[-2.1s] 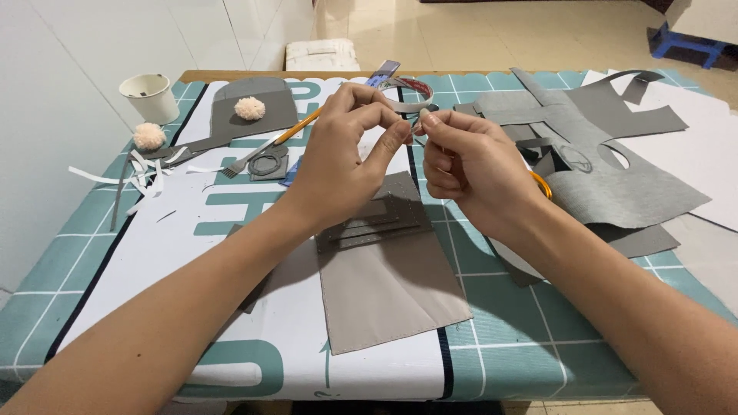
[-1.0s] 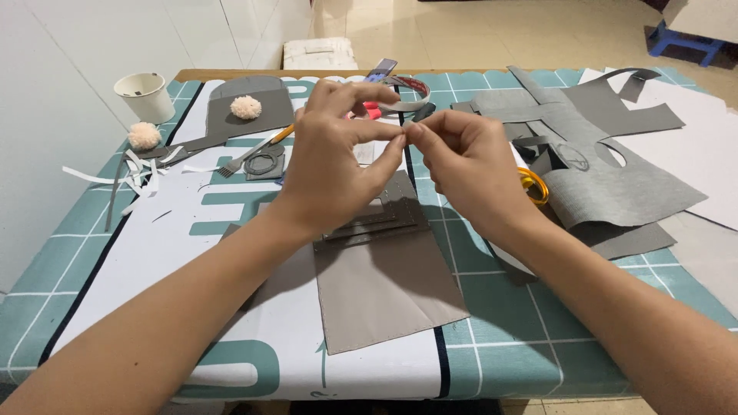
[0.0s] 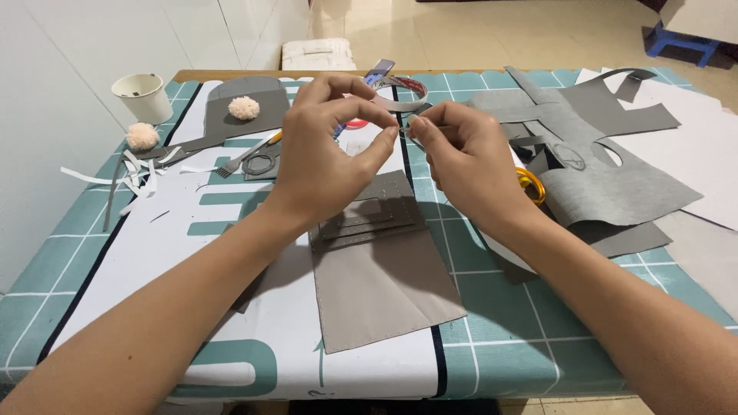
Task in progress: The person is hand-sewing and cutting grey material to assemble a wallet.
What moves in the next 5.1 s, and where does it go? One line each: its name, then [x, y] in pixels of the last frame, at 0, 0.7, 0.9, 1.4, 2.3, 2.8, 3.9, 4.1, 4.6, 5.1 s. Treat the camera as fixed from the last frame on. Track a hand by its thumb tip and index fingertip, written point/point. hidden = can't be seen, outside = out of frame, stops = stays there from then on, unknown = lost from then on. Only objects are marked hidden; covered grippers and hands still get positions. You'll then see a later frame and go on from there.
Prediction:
white sewing thread: [404, 129] [402, 130] [400, 130] [389, 130] [399, 141] [419, 178] [404, 137] [400, 145] [399, 153] [407, 157]
left hand: [395, 130]/[395, 125] [397, 133]/[406, 133] [392, 129]/[397, 126] [376, 110]/[381, 109] [384, 127]/[383, 82] [416, 175]/[383, 199] [411, 124]/[410, 117] [410, 130]/[408, 133] [401, 130]/[399, 136] [413, 142]/[408, 143]
right hand: [414, 119]/[412, 142] [410, 123]/[406, 142] [410, 120]/[407, 141] [404, 132]/[388, 143] [396, 133]/[394, 129] [407, 128]/[398, 129] [408, 125]/[400, 132] [392, 144]/[386, 150] [390, 148]/[387, 140] [392, 151]/[391, 153]

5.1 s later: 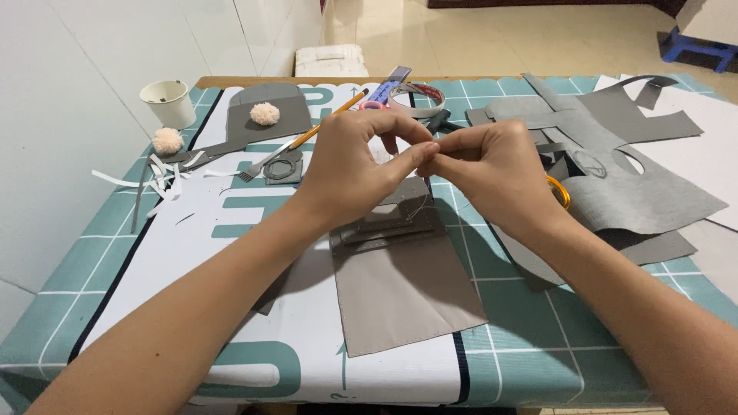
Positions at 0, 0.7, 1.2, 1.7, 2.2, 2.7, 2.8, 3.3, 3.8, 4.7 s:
white sewing thread: [429, 161] [422, 124] [418, 136] [420, 129] [421, 127] [424, 114] [427, 120] [426, 127] [425, 124] [430, 121]
left hand: [436, 147]/[431, 148] [415, 121]/[409, 125] [418, 121]/[418, 128] [417, 123]/[426, 124] [420, 128]/[417, 135] [416, 112]/[424, 104] [423, 127]/[431, 108] [423, 133]/[421, 141] [416, 124]/[417, 133] [415, 111]/[414, 113]
right hand: [414, 156]/[413, 158] [440, 123]/[428, 127] [416, 149]/[401, 139] [423, 137]/[416, 145] [430, 127]/[422, 139] [434, 122]/[422, 137] [432, 122]/[418, 138] [430, 124]/[425, 147] [434, 119]/[426, 145] [440, 116]/[440, 147]

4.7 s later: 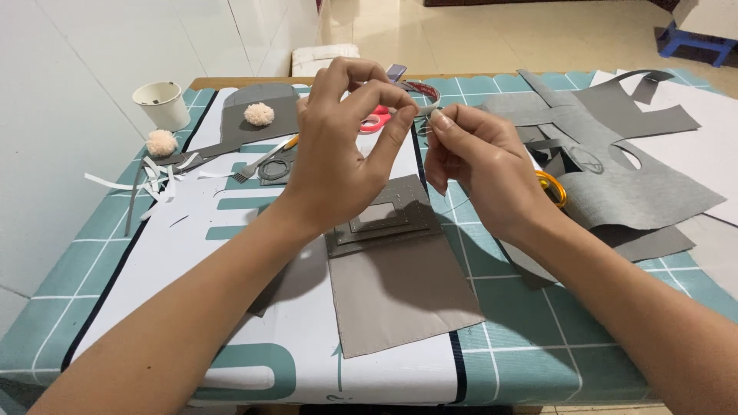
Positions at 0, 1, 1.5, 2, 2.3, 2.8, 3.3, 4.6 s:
left hand: [408, 111]/[408, 113] [421, 127]/[435, 133] [407, 124]/[405, 130] [415, 128]/[412, 133] [420, 126]/[411, 129] [419, 120]/[418, 120] [422, 126]/[428, 127] [390, 94]/[396, 97]
right hand: [435, 116]/[435, 147] [431, 120]/[429, 154] [426, 121]/[419, 152] [428, 125]/[433, 150] [428, 126]/[434, 152] [431, 119]/[436, 144] [432, 121]/[435, 145] [432, 115]/[424, 147]

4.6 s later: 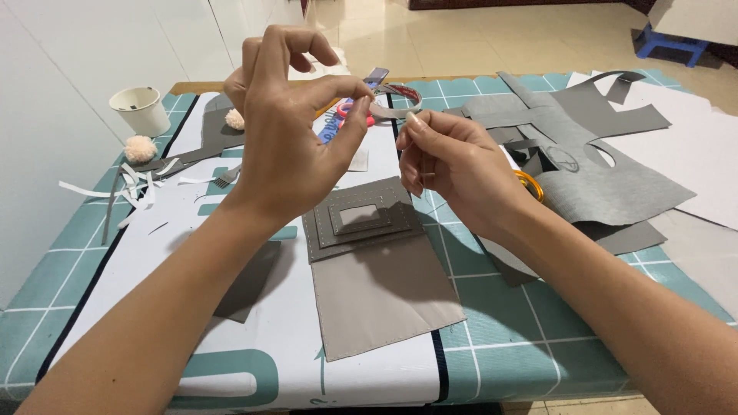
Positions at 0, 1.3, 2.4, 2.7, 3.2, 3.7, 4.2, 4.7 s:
white sewing thread: [398, 115] [403, 132] [395, 142] [394, 140] [402, 138] [389, 143] [405, 127] [395, 134]
left hand: [367, 99]/[372, 102] [398, 141]/[396, 140] [397, 134]/[391, 139] [390, 136]/[392, 142] [385, 138]/[394, 113] [380, 135]/[374, 144] [365, 117]/[371, 110] [385, 133]/[384, 135]
right hand: [410, 119]/[403, 150] [411, 114]/[415, 141] [394, 149]/[382, 149] [401, 138]/[388, 145] [409, 132]/[399, 138] [395, 146]/[387, 158] [413, 127]/[405, 143] [406, 137]/[395, 145]

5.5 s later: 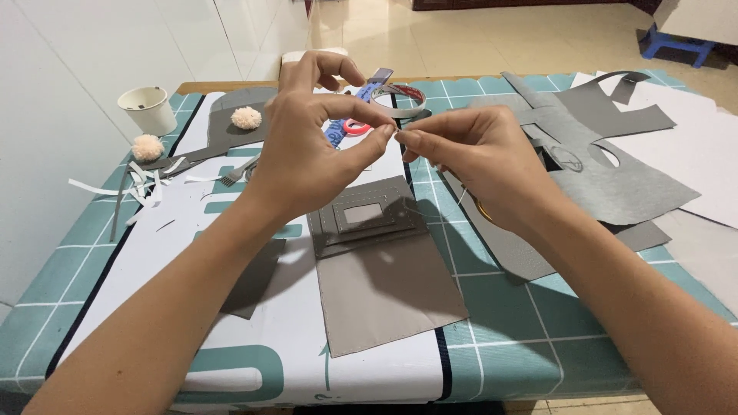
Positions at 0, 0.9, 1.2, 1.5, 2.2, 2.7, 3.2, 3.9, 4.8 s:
gold-handled scissors: [481, 209] [481, 209] [481, 209] [481, 209] [481, 209] [481, 209] [481, 209] [481, 209] [481, 185]
white sewing thread: [395, 133] [397, 128] [399, 130] [399, 135] [399, 136] [403, 133] [399, 134] [406, 133] [215, 29]
left hand: [391, 127]/[393, 125] [384, 117]/[376, 114] [394, 131]/[401, 123] [397, 133]/[398, 136] [333, 84]/[337, 91] [396, 132]/[400, 114] [396, 116]/[390, 119] [403, 130]/[409, 123] outside
right hand: [400, 137]/[395, 143] [406, 135]/[396, 132] [408, 134]/[398, 127] [403, 139]/[393, 138] [410, 141]/[401, 148] [410, 135]/[398, 141] [409, 143]/[411, 164] [404, 142]/[388, 143] [500, 194]/[487, 169]

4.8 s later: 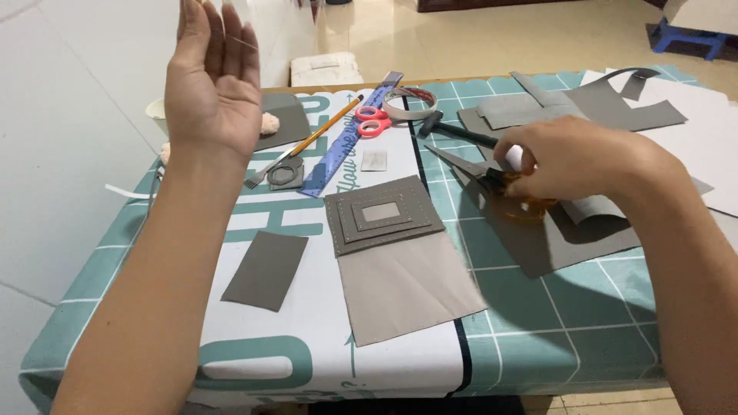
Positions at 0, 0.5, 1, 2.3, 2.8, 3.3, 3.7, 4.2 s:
gold-handled scissors: [496, 182] [494, 190] [441, 141] [413, 161] [453, 130] [461, 148] [468, 167] [468, 167]
white sewing thread: [240, 41] [299, 73] [353, 103] [359, 120] [371, 116] [436, 145] [429, 132] [557, 134]
left hand: [195, 10]/[195, 2] [293, 43]/[288, 24] [349, 104]/[350, 91] [364, 122]/[323, 16] [374, 118]/[341, 29] [442, 145]/[441, 86] [407, 131]/[384, 93] [429, 228]/[421, 185]
right hand: [514, 191]/[501, 167] [522, 205]/[507, 188] [452, 167]/[441, 143] [414, 181]/[403, 148] [467, 153]/[465, 150] [405, 194]/[428, 195] [481, 111]/[460, 78] [602, 69]/[610, 35]

